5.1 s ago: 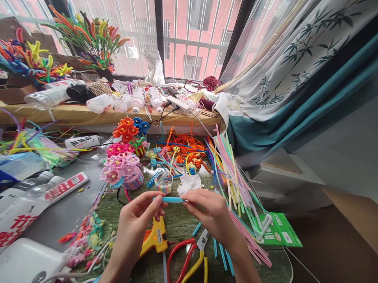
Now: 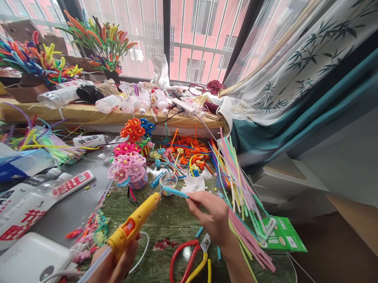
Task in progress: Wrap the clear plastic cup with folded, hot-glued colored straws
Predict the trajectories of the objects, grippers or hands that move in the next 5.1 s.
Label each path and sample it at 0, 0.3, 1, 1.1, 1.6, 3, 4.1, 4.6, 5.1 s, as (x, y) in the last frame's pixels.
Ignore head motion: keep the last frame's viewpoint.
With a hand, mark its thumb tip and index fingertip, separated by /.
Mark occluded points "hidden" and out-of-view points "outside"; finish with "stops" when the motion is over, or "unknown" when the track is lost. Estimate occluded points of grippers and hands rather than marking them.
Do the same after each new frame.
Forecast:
folded blue straw: (175, 192) (188, 193) (193, 191) (195, 190) (190, 189) hidden (185, 201) (187, 218) (185, 221)
yellow hot glue gun: hidden (156, 231) (173, 232) stops
clear plastic cup with colored straw strips: (168, 181) (168, 181) (172, 179) (173, 179) (172, 180) (175, 182) (182, 198) (185, 218) (182, 217)
right hand: (192, 199)/(186, 199) (202, 201)/(198, 201) (202, 197)/(199, 203) (203, 196)/(201, 204) (199, 194)/(193, 199) (181, 189)/(180, 188) (197, 187)/(194, 191) (180, 194)/(176, 198) (179, 198)/(177, 199)

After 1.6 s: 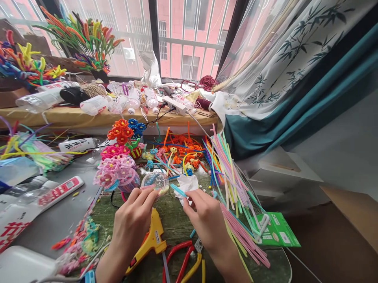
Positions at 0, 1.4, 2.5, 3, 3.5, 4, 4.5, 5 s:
folded blue straw: (179, 191) hidden (171, 205) (171, 225) (169, 228) (168, 229) (169, 228) (168, 225)
clear plastic cup with colored straw strips: (155, 185) (156, 187) (155, 208) (151, 234) (146, 234) (146, 235) (148, 232) (146, 231)
left hand: (151, 199)/(158, 195) (155, 197)/(162, 191) (153, 203)/(159, 212) (157, 207)/(156, 218) (154, 206)/(155, 217) (155, 207)/(155, 219) (157, 208)/(157, 217) (155, 206)/(155, 216)
right hand: (188, 196)/(183, 202) (169, 192)/(169, 190) (185, 189)/(183, 193) (162, 200)/(161, 203) (161, 204)/(160, 204) (163, 206)/(161, 207) (163, 210)/(166, 211) (162, 210)/(160, 204)

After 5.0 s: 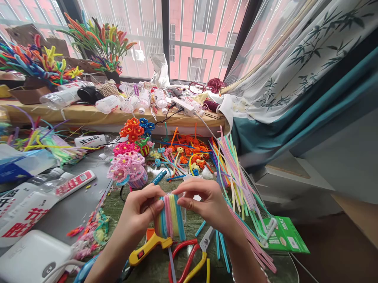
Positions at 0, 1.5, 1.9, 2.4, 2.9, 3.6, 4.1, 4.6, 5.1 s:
folded blue straw: (179, 218) (177, 214) (175, 203) (177, 202) (183, 199) (183, 195) (188, 203) (186, 201) (184, 202)
clear plastic cup with colored straw strips: (169, 215) (170, 212) (171, 203) (171, 203) (173, 203) (175, 197) (178, 204) (177, 202) (175, 202)
left hand: (167, 200)/(166, 209) (169, 197)/(167, 205) (167, 192)/(166, 196) (169, 191)/(167, 195) (174, 188)/(175, 192) (174, 208)/(174, 180) (175, 216)/(174, 184) (172, 213)/(173, 184) (171, 214)/(172, 184)
right hand: (175, 203)/(172, 197) (170, 198)/(172, 194) (170, 222)/(170, 188) (171, 232)/(171, 185) (176, 230)/(175, 183) (178, 223)/(178, 180) (182, 228)/(185, 185) (186, 202)/(183, 184) (187, 205)/(180, 184)

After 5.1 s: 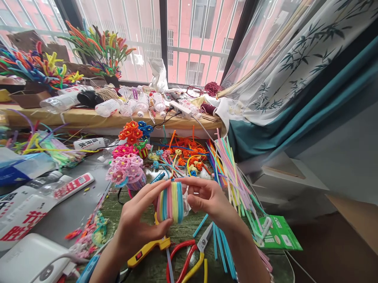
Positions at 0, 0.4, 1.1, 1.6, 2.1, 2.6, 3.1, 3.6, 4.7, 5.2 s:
folded blue straw: (180, 201) (176, 201) (167, 228) (167, 212) (172, 203) (170, 204) (173, 198) (168, 195) (169, 197) (171, 199)
clear plastic cup with colored straw strips: (172, 202) (174, 201) (167, 228) (166, 214) (168, 204) (164, 204) (165, 199) (162, 198) (163, 200) (164, 202)
left hand: (168, 214)/(169, 185) (172, 210)/(171, 185) (168, 223)/(164, 201) (168, 216)/(162, 191) (168, 218)/(166, 187) (165, 222)/(160, 186) (162, 212)/(161, 185) (159, 212)/(159, 185) (159, 210)/(161, 189) (160, 212)/(162, 192)
right hand: (183, 204)/(176, 184) (177, 215)/(176, 184) (169, 245)/(166, 212) (166, 232)/(169, 201) (170, 223)/(174, 188) (169, 220)/(169, 189) (165, 222)/(174, 180) (163, 215)/(166, 183) (160, 217)/(163, 190) (168, 217)/(165, 196)

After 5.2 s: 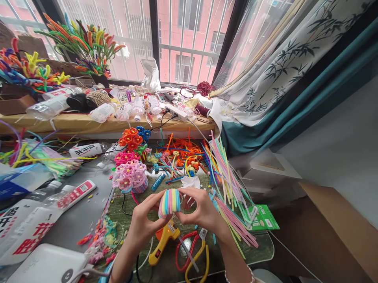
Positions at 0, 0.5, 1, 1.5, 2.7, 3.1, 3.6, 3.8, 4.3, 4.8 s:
folded blue straw: (178, 200) (176, 198) (172, 196) (171, 195) (172, 194) (180, 200) (176, 195) (177, 197) (173, 197) hidden
clear plastic cup with colored straw strips: (172, 203) (171, 200) (166, 200) (165, 199) (167, 197) (174, 198) (172, 193) (173, 196) (172, 197) (173, 190)
left hand: (169, 212)/(169, 194) (169, 208)/(167, 192) (164, 206)/(162, 192) (163, 205)/(159, 192) (165, 207)/(161, 186) (171, 212)/(167, 182) (168, 199)/(168, 183) (167, 200)/(169, 185) (165, 197)/(172, 187) (172, 198)/(169, 181)
right hand: (177, 215)/(172, 198) (171, 216)/(173, 186) (174, 211)/(170, 197) (171, 208)/(171, 201) (170, 211)/(173, 184) (175, 205)/(176, 190) (180, 198)/(177, 181) (178, 191)/(176, 182) (172, 214)/(177, 182) (173, 201)/(177, 177)

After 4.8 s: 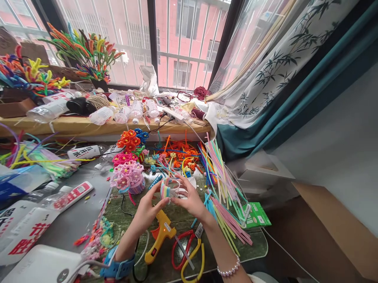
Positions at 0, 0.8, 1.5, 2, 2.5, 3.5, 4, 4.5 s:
pink straw: hidden hidden (226, 209) (201, 206) (180, 204) (183, 200) stops
left hand: (168, 197)/(166, 181) (167, 202)/(164, 191) (184, 224)/(188, 227) (202, 213)/(201, 206) (176, 204)/(179, 205) (183, 207)/(180, 223) (183, 208)/(179, 222) (182, 208)/(182, 198)
right hand: (170, 199)/(174, 176) (223, 220)/(218, 216) (231, 210)/(227, 213) (208, 210)/(202, 209) (191, 206)/(194, 206) (185, 198)/(182, 202) (181, 199)/(178, 204) (182, 192)/(182, 199)

